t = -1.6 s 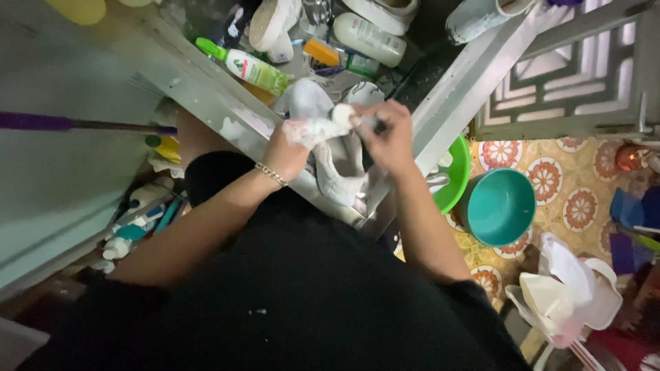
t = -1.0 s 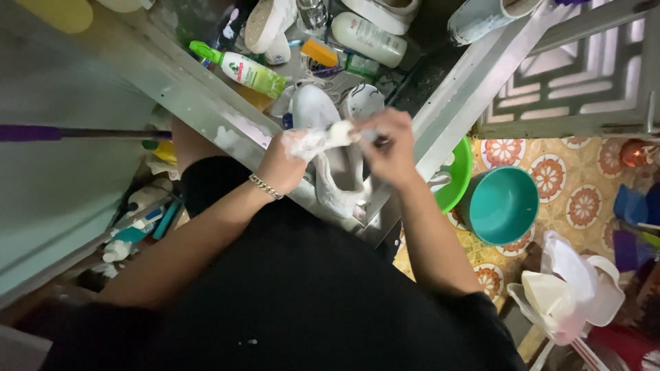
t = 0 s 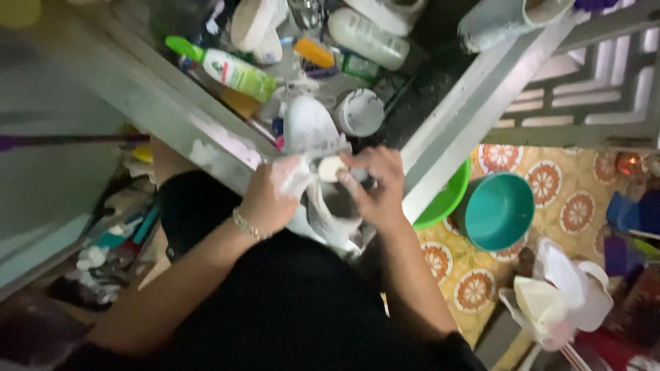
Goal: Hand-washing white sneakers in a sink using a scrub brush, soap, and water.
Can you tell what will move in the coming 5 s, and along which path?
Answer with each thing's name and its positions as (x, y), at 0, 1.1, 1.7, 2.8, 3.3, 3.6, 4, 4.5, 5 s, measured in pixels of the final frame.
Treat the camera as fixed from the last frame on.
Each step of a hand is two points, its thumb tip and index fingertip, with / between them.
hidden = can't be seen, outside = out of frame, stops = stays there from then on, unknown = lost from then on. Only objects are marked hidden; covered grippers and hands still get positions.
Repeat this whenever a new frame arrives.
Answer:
small scrub brush: (346, 172) (343, 171) (340, 164) (343, 175) (346, 171) (345, 171) (345, 167) (346, 165) (352, 188)
left hand: (310, 175)/(310, 164) (306, 167)/(307, 155) (310, 169)/(308, 158) (310, 164)/(311, 149) (311, 165)/(310, 157) (312, 166)/(311, 160) (309, 165)/(310, 160) (312, 159)/(309, 161) (314, 164)/(310, 166)
right hand: (338, 175)/(342, 162) (333, 169)/(341, 166) (332, 169)/(339, 167) (335, 174)/(342, 170) (336, 169)/(344, 167) (336, 172)/(343, 170) (336, 170)/(342, 165) (339, 168)/(348, 166) (338, 188)/(348, 181)

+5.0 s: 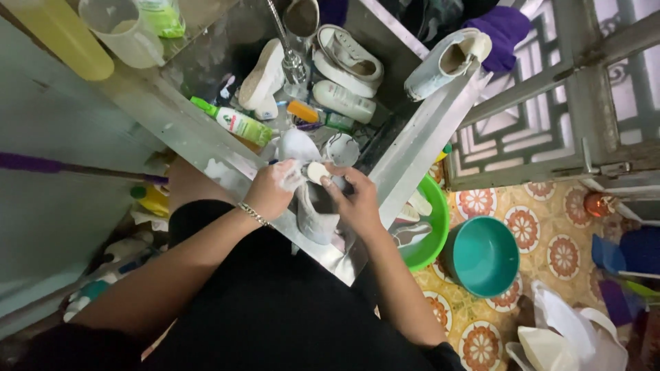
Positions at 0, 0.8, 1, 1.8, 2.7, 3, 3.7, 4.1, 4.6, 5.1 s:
white lace-up sneaker: (309, 185) (307, 184) (309, 183) (312, 188) (312, 188) (314, 191) (315, 191) (316, 194) (318, 189) (296, 153)
small scrub brush: (331, 178) (330, 173) (337, 167) (338, 165) (328, 169) (331, 171) (315, 181) (339, 173) (317, 186) (346, 170)
left hand: (301, 176)/(298, 179) (303, 172)/(300, 172) (299, 173)/(301, 163) (298, 178)/(304, 170) (308, 180)/(311, 175) (302, 185)/(308, 176) (303, 187)/(306, 175) (309, 189)/(308, 176) (307, 179)/(309, 180) (315, 163)/(308, 156)
right hand: (319, 178)/(328, 173) (321, 173)/(329, 170) (329, 167)/(335, 163) (325, 166)/(326, 161) (318, 167)/(322, 166) (321, 167)/(321, 166) (315, 173)/(315, 173) (328, 171)/(328, 173) (303, 180)/(303, 177) (311, 171)/(332, 176)

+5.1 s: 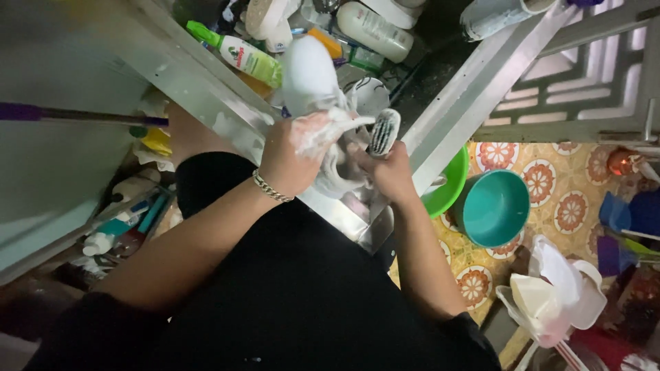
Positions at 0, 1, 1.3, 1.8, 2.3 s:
white lace-up sneaker: (323, 115) (293, 60) (281, 56) (326, 71) (338, 75)
small scrub brush: (383, 139) (366, 106) (362, 106) (350, 127) (378, 117)
left hand: (347, 131)/(339, 121) (277, 79)/(288, 71) (261, 80)/(277, 81) (294, 83)/(299, 81) (297, 100)/(312, 79)
right hand: (341, 140)/(364, 143) (375, 103)/(376, 106) (366, 109)/(367, 105) (343, 127)/(348, 121) (366, 120)/(370, 116)

